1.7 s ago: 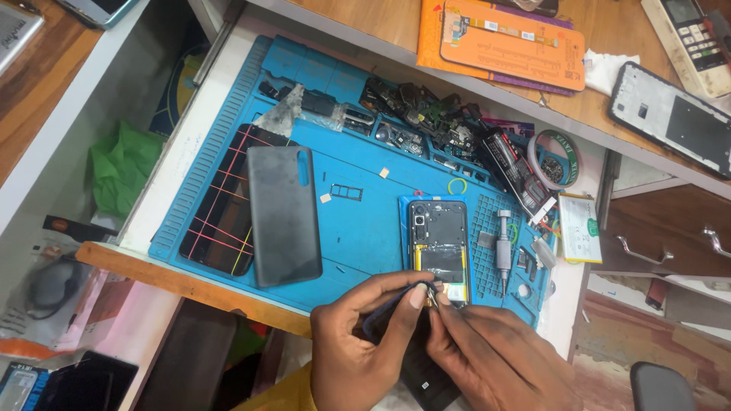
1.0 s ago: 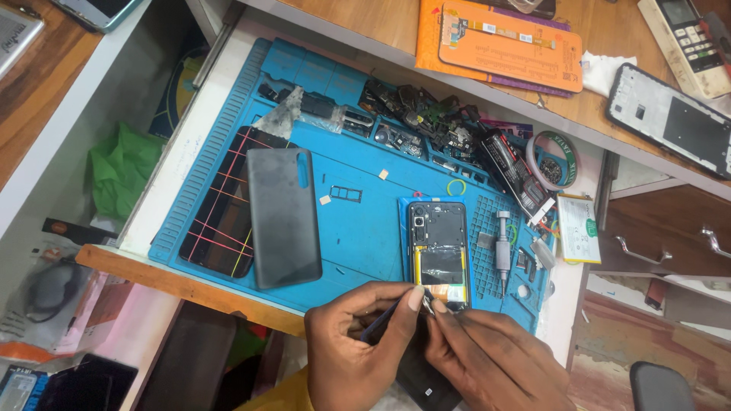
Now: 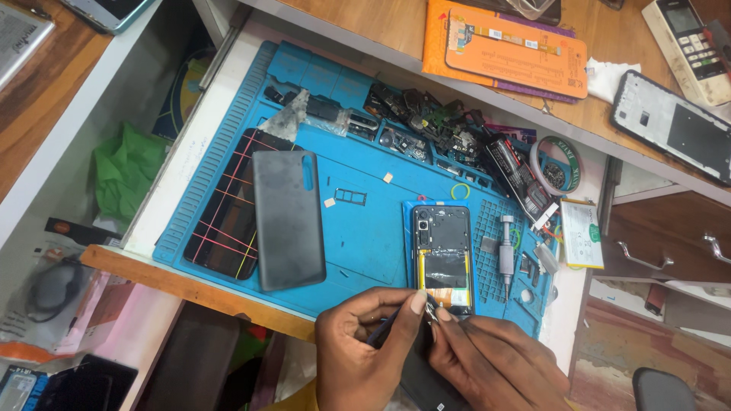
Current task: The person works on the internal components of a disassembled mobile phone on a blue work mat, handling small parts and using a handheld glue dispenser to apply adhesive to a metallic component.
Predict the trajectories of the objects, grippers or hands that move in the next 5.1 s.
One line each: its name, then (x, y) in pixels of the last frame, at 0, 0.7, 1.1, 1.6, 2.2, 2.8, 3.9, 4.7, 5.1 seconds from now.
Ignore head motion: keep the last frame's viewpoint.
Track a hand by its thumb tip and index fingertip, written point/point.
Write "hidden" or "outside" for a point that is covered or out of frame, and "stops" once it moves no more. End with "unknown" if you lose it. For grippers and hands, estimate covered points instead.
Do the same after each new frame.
black phone back panel: (423, 371) (423, 369) (423, 357) (419, 361) (425, 362) (479, 399) (628, 103) (683, 134) (683, 134)
oval metallic camera lens frame: (433, 312) (436, 316) (484, 325) (507, 274) (593, 240) (660, 259) (559, 281) (504, 289) (530, 292)
left hand: (419, 300)/(423, 297) (420, 301)/(426, 297) (414, 291)/(423, 289) (415, 294)/(424, 294) (440, 322)/(443, 315) (534, 407)/(551, 391) (661, 127)/(657, 54) (512, 291)/(516, 276) (532, 289)/(534, 273)
right hand: (433, 319)/(439, 320) (449, 330)/(451, 326) (473, 339)/(481, 330) (519, 290)/(512, 274) (609, 261)/(594, 250) (670, 279)/(659, 269) (582, 271)/(557, 273) (512, 309)/(503, 287) (522, 312)/(520, 289)

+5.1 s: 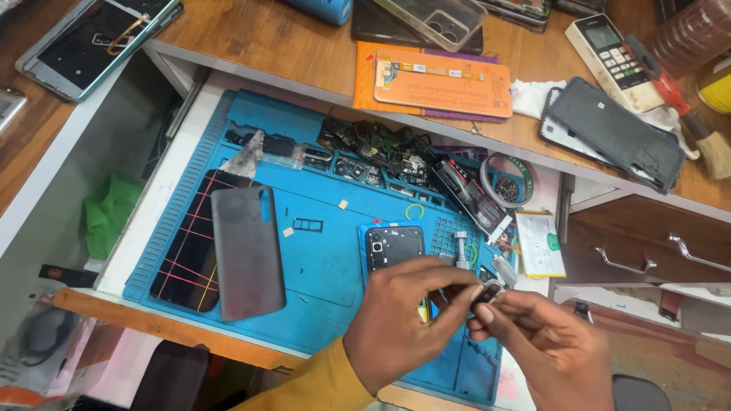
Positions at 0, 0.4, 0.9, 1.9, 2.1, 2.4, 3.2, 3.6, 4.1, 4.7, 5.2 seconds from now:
oval metallic camera lens frame: (485, 297) (504, 298) (517, 293) (481, 299) (452, 308) (376, 258) (308, 227) (325, 224) (349, 243) (353, 246) (338, 241)
left hand: (471, 293)/(473, 277) (500, 310)/(495, 287) (513, 315)/(512, 272) (466, 313)/(466, 271) (446, 314)/(458, 297) (378, 266)/(381, 248) (307, 242)/(312, 189) (325, 242)/(317, 191) (346, 259)/(341, 197) (339, 248)/(363, 215) (319, 234)/(339, 213)
right hand: (489, 319)/(488, 296) (501, 320)/(504, 299) (510, 316)/(515, 297) (491, 319)/(483, 302) (467, 320)/(455, 319) (427, 259)/(426, 272) (291, 24)/outside (331, 212)/(321, 190) (362, 244)/(364, 241) (467, 216)/(459, 229) (427, 259)/(425, 264)

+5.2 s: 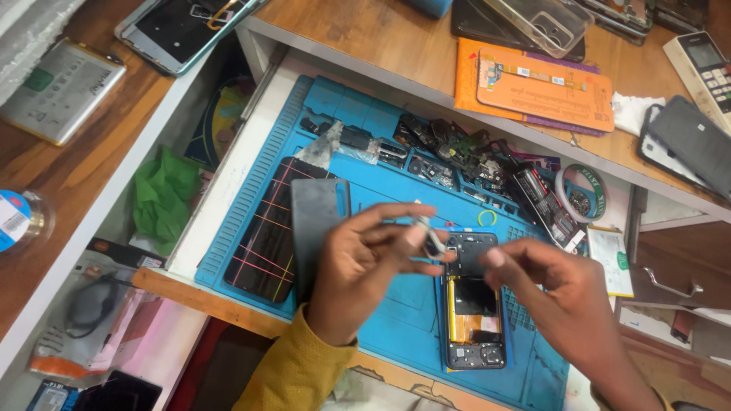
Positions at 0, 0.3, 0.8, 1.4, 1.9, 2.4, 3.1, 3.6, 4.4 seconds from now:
oval metallic camera lens frame: (431, 239) (257, 190) (300, 187) (358, 234) (402, 272) hidden hidden hidden (395, 259)
black and red glue tube: (547, 207) (547, 207) (547, 207) (534, 193) (548, 204) (518, 289) (604, 261) (559, 264) (524, 268)
small black glue cap: hidden hidden hidden (500, 159) (504, 168) (434, 268) (406, 272) (405, 275) hidden
left hand: (416, 229)/(428, 208) (252, 185)/(264, 170) (304, 186)/(303, 156) (424, 236)/(443, 249) (388, 213)/(451, 223) (456, 267)/(443, 265) (420, 284)/(412, 268) (419, 284)/(409, 267) (412, 272)/(419, 229)
right hand: (496, 263)/(489, 267) (448, 295)/(451, 277) (378, 325)/(401, 330) (527, 218)/(554, 186) (533, 227)/(559, 182) (506, 310)/(515, 266) (599, 271)/(598, 245) (539, 268)/(569, 239) (522, 304)/(527, 252)

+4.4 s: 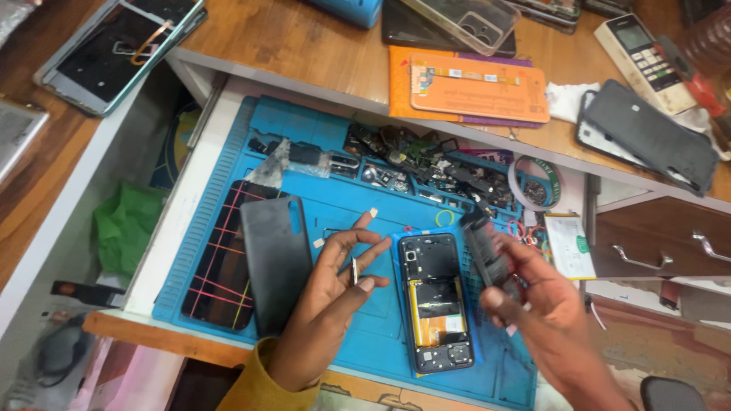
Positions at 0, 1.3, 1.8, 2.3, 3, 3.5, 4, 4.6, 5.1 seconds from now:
oval metallic camera lens frame: (354, 272) (402, 304) (423, 318) (422, 314) (420, 312) (421, 313) (421, 312) (419, 311) (416, 308)
black and red glue tube: (491, 263) (500, 305) (550, 348) (541, 360) (531, 368) stops
left hand: (371, 283)/(375, 239) (414, 324)/(418, 272) (434, 343)/(445, 275) (436, 341)/(440, 269) (436, 338)/(439, 267) (436, 340)/(440, 269) (438, 342)/(441, 267) (433, 341)/(438, 267) (433, 341)/(435, 264)
right hand: (492, 300)/(494, 246) (531, 293)/(487, 284) (559, 343)/(520, 307) (534, 349)/(520, 328) (520, 366)/(508, 333) (520, 358)/(509, 329) (524, 360)/(514, 331) (526, 367)/(510, 328) (523, 362)/(509, 330)

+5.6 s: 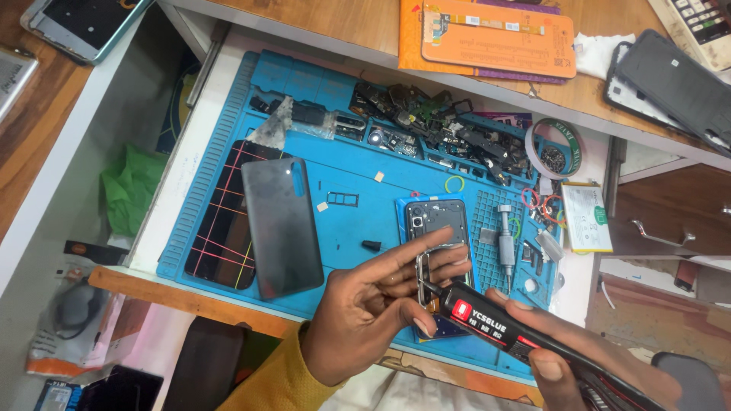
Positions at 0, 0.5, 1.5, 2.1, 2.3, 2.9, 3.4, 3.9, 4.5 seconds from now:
black and red glue tube: (541, 347) (539, 350) (540, 357) (540, 360) (542, 361) (544, 362) (546, 363) (550, 364) (551, 367)
left hand: (437, 312)/(443, 233) (432, 306)/(438, 227) (429, 309)/(433, 223) (427, 306)/(430, 223) (426, 309)/(430, 224) (424, 302)/(428, 223) (422, 304)/(430, 226) (420, 306)/(434, 230) (410, 327)/(443, 240)
right hand: (533, 340)/(522, 312) (531, 338)/(524, 313) (537, 341)/(525, 316) (543, 352)/(522, 324) (541, 350)/(519, 325) (537, 346)/(522, 324) (549, 363)/(533, 328) (557, 351)/(529, 326) (557, 368)/(534, 329)

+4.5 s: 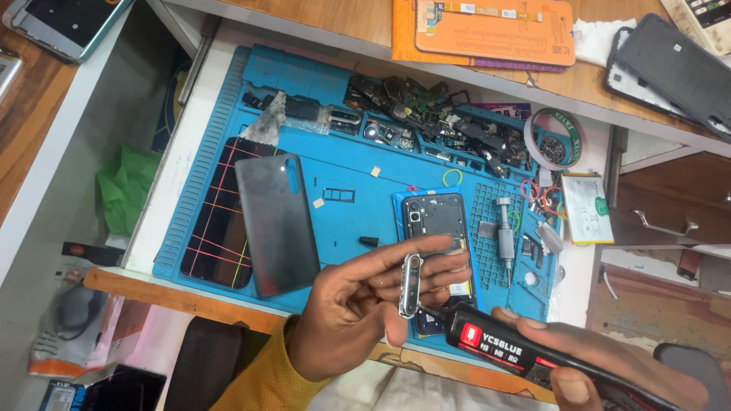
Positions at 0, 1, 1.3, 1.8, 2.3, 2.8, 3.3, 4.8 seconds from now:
oval metallic camera lens frame: (410, 285) (414, 295) (416, 298) (418, 302) (419, 304) (419, 302) (419, 305) (432, 319)
black and red glue tube: (553, 362) (558, 368) (558, 376) (563, 360) (564, 363) (568, 355) (570, 354) (574, 361)
left hand: (406, 326)/(440, 235) (396, 339)/(449, 248) (408, 331)/(450, 251) (410, 338)/(453, 253) (410, 346)/(457, 255) (394, 330)/(459, 257) (394, 333)/(459, 259) (426, 336)/(462, 268)
right hand: (559, 362)/(535, 323) (571, 360)/(554, 326) (565, 372)/(540, 334) (571, 358)/(546, 323) (573, 361)/(548, 324) (576, 350)/(559, 318) (576, 346)/(560, 317) (592, 366)/(562, 327)

